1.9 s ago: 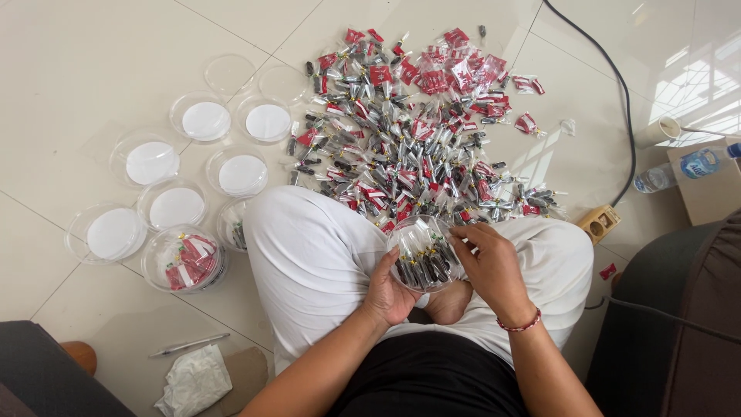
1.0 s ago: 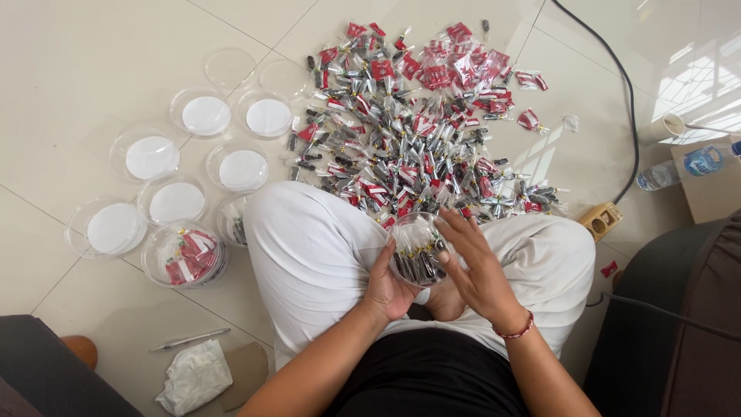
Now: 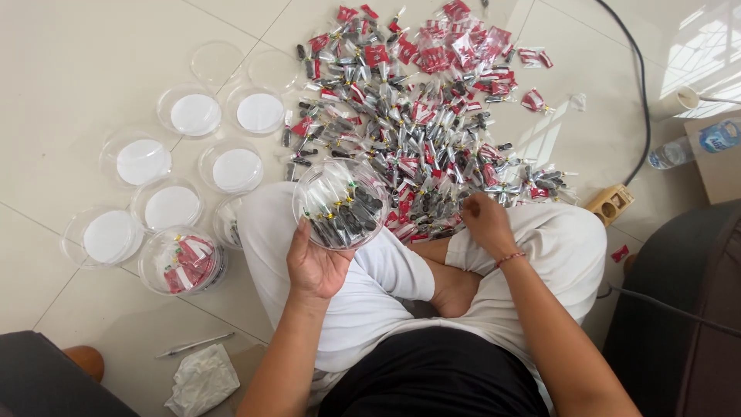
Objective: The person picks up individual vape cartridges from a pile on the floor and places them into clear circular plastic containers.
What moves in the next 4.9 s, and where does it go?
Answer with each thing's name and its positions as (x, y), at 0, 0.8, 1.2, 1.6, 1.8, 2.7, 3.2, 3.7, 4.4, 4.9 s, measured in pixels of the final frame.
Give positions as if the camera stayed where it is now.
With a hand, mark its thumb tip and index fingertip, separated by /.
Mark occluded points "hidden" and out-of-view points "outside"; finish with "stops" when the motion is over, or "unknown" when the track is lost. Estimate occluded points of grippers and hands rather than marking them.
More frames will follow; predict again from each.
clear round container of dark cartridges: (340, 204) (343, 199) (343, 200) (344, 200) (344, 199) (365, 211) (428, 259) (423, 263) stops
left hand: (302, 218)/(323, 194) (305, 216)/(324, 192) (304, 216)/(323, 191) (305, 216)/(325, 191) (306, 214)/(325, 189) (328, 225)/(348, 201) (394, 245)/(418, 246) (382, 243)/(416, 240) stops
right hand: (463, 213)/(464, 206) (438, 213)/(449, 194) (436, 206)/(440, 205) (440, 202)/(434, 197) (424, 210)/(430, 191) (445, 200)/(451, 201) (449, 223)/(451, 215) (411, 188)/(403, 175) (380, 202)/(382, 195) (425, 193)/(428, 192)

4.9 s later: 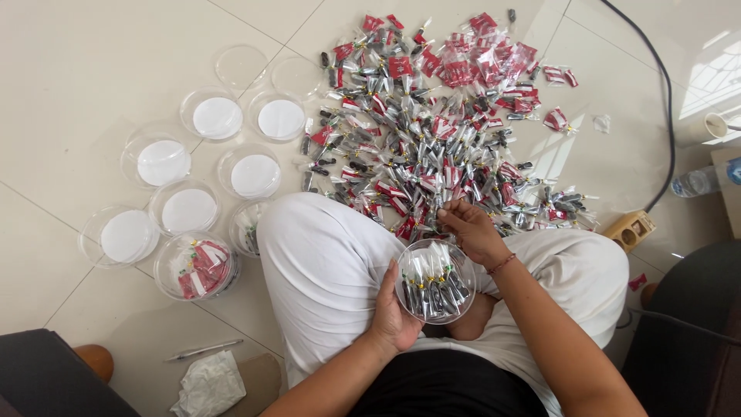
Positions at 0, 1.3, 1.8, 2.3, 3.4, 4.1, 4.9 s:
clear round plastic lid: hidden hidden hidden hidden hidden (337, 122) (350, 140)
wrapped dark vape cartridge: (442, 210) (431, 272) hidden hidden hidden hidden hidden
left hand: (394, 261)/(427, 257) (392, 252)/(423, 258) (394, 251)/(428, 253) (396, 253)/(428, 251) (397, 255)/(431, 255) (412, 264)/(438, 267) (405, 258)/(439, 261)
right hand: (441, 213)/(444, 212) (436, 276)/(430, 261) (393, 319)/(405, 257) (422, 310)/(424, 253) (408, 308)/(404, 255) (331, 143)/(362, 114) (343, 167)/(353, 114)

